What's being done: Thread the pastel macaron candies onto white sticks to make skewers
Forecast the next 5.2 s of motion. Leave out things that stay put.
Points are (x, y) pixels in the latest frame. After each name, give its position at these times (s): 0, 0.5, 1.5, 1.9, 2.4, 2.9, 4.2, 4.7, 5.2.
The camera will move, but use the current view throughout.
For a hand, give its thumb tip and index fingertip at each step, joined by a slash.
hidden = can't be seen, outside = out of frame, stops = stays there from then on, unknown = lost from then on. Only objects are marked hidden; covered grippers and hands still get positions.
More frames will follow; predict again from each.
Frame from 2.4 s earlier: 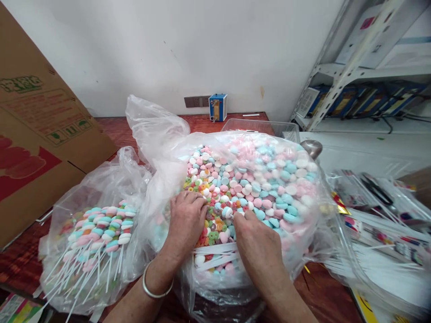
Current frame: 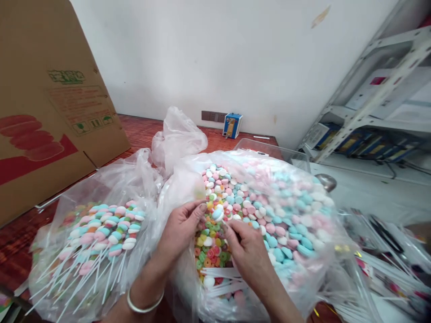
white stick with candies (skewer): (220, 215) (254, 252) (268, 216) (288, 235) (283, 235) (271, 263) (261, 236) (261, 272) (255, 268)
yellow gummy ring: (203, 205) (252, 242) (266, 208) (286, 224) (282, 224) (265, 252) (258, 229) (255, 266) hidden
pink and white macaron candy: hidden hidden (250, 209) (266, 231) (253, 225) (249, 220) (254, 221) (248, 258) (242, 256)
left hand: (208, 206)/(210, 206) (256, 243)/(249, 250) (248, 209)/(249, 206) (273, 233)/(271, 227) (266, 232)/(255, 221) (255, 229)/(250, 217) (237, 229)/(246, 213) (235, 243)/(237, 248) (231, 242)/(232, 246)
right hand: (226, 223)/(223, 239) (267, 277)/(252, 275) (261, 218)/(254, 217) (272, 236)/(268, 226) (273, 243)/(262, 243) (272, 269)/(254, 283) (264, 247)/(259, 263) (275, 288)/(277, 309) (266, 281)/(267, 300)

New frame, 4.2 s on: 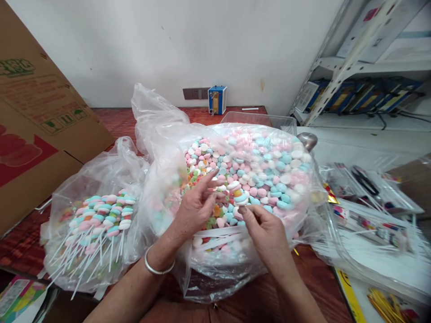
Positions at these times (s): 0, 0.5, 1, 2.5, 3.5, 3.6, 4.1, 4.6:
white stick with candies (skewer): (240, 198) (244, 229) (240, 227) (234, 215) (236, 212) (227, 211) (229, 215) (241, 199)
yellow gummy ring: (238, 193) (239, 225) hidden hidden hidden hidden hidden hidden
pink and white macaron candy: (234, 187) (233, 220) (229, 219) hidden (229, 201) (225, 199) (227, 205) (239, 193)
orange gummy ring: hidden hidden hidden (208, 194) (222, 194) (222, 189) (225, 195) (234, 186)
left hand: (217, 196)/(225, 181) (219, 209)/(222, 213) (215, 209)/(217, 212) (210, 195)/(212, 193) (223, 192)/(220, 191) (220, 186)/(219, 182) (223, 187)/(236, 203) unknown
right hand: (242, 207)/(240, 221) (256, 239)/(258, 254) (249, 235)/(250, 250) (249, 227)/(242, 232) (241, 227)/(232, 227) (234, 227)/(222, 225) (233, 230)/(221, 233) (245, 210)/(239, 218)

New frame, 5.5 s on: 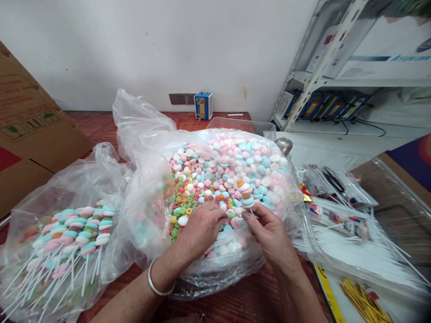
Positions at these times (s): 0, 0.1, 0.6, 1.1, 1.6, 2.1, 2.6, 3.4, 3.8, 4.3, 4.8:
white stick with candies (skewer): (247, 198) (250, 199) (237, 201) (245, 199) (234, 233) (236, 233) (231, 225) (190, 227) (137, 223) (87, 219) hidden
pink and white macaron candy: (246, 189) (248, 190) (235, 194) (244, 191) (228, 220) (229, 223) (226, 218) hidden hidden hidden hidden
orange gummy ring: (240, 183) (245, 183) (232, 187) (242, 184) (223, 214) (225, 216) (222, 211) hidden hidden hidden hidden
white-topped pink macaron candy: hidden hidden (229, 219) (229, 217) (213, 199) (217, 204) (218, 205) (178, 201) hidden hidden hidden
left hand: (225, 218)/(228, 222) (225, 221)/(227, 223) (231, 207)/(232, 211) (238, 225)/(231, 212) (218, 202)/(213, 197) (223, 209)/(218, 199) (222, 211)/(223, 201) (190, 190)/(189, 200) unknown
right hand: (243, 211)/(240, 212) (244, 214)/(241, 211) (233, 219)/(228, 216) (234, 214)/(233, 215) (239, 246)/(232, 261) (242, 242)/(228, 255) (236, 236)/(221, 247) (206, 252)/(195, 242) (200, 231)/(196, 235) (222, 234)/(218, 238) (226, 234)/(218, 233)

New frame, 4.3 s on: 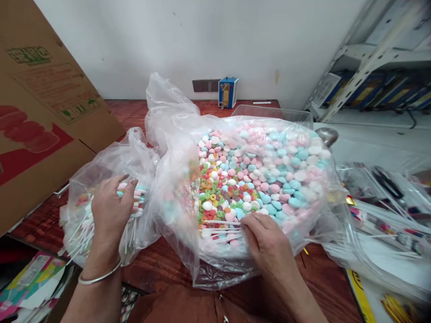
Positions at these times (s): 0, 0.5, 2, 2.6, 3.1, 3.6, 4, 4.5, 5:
white stick for candies (skewer): (226, 224) (232, 225) (260, 214) (261, 204) (272, 210) (327, 277) (264, 253) (220, 320) (259, 291)
pink and blue macaron candy: hidden hidden hidden (244, 210) (251, 210) (230, 214) (221, 230) (178, 242) (216, 242)
left hand: (136, 181)/(130, 178) (221, 219)/(221, 214) (232, 222)/(241, 221) (247, 214)/(243, 209) (249, 220)/(246, 197) (240, 218)/(233, 204) (230, 240)/(223, 217) (185, 253)/(178, 228) (222, 254)/(217, 226)
right hand: (246, 224)/(240, 227) (251, 224)/(243, 222) (259, 214)/(254, 216) (254, 206)/(255, 214) (252, 212)/(255, 211) (300, 271)/(286, 214) (264, 271)/(251, 254) outside outside/(251, 278)

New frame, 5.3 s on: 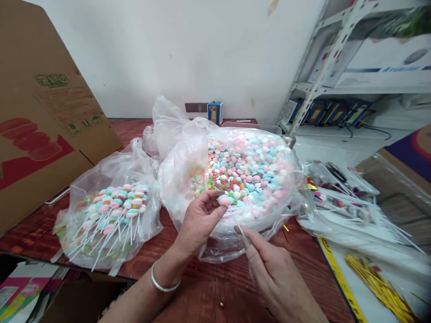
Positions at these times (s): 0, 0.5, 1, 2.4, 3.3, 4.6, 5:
white stick for candies (skewer): (244, 236) (243, 230) (236, 214) (243, 193) (243, 190) (228, 167) (229, 167)
pink and blue macaron candy: (224, 201) (230, 204) (235, 209) (243, 192) (242, 187) (227, 164) (227, 164)
left hand: (231, 205)/(224, 195) (238, 207)/(232, 200) (236, 210)/(239, 205) (227, 181)/(227, 184) (238, 173)/(232, 179) (219, 165)/(223, 163) (217, 163)/(217, 161)
right hand: (245, 240)/(229, 233) (243, 230)/(231, 240) (239, 217)/(232, 224) (245, 200)/(243, 204) (250, 193)/(242, 198) (228, 172)/(224, 169) (225, 168)/(223, 170)

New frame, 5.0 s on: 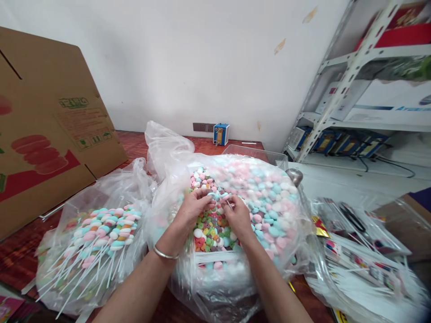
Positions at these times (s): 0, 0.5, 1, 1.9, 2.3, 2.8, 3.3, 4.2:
white stick for candies (skewer): (227, 201) (235, 208) (232, 214) (231, 239) (231, 244) (228, 232) (240, 237) (227, 236)
pink and blue macaron candy: (226, 197) (235, 206) (232, 213) (231, 238) (230, 238) (228, 232) (241, 236) (229, 237)
purple gummy ring: hidden (234, 199) (230, 206) (228, 230) (227, 231) (227, 227) (225, 228) (223, 232)
pastel macaron candy: (213, 196) (220, 211) (222, 216) (221, 214) (223, 216) (225, 220) (232, 234) (217, 226)
left hand: (214, 196)/(214, 193) (223, 207)/(226, 207) (227, 217)/(232, 209) (224, 220)/(224, 207) (225, 222)/(226, 210) (226, 227)/(229, 215) (200, 212)/(205, 212) (212, 221)/(215, 219)
right hand: (223, 202)/(221, 203) (223, 212)/(222, 209) (225, 217)/(224, 218) (230, 245)/(224, 258) (229, 241)/(221, 252) (226, 237)/(220, 247) (239, 242)/(238, 248) (235, 246)/(230, 250)

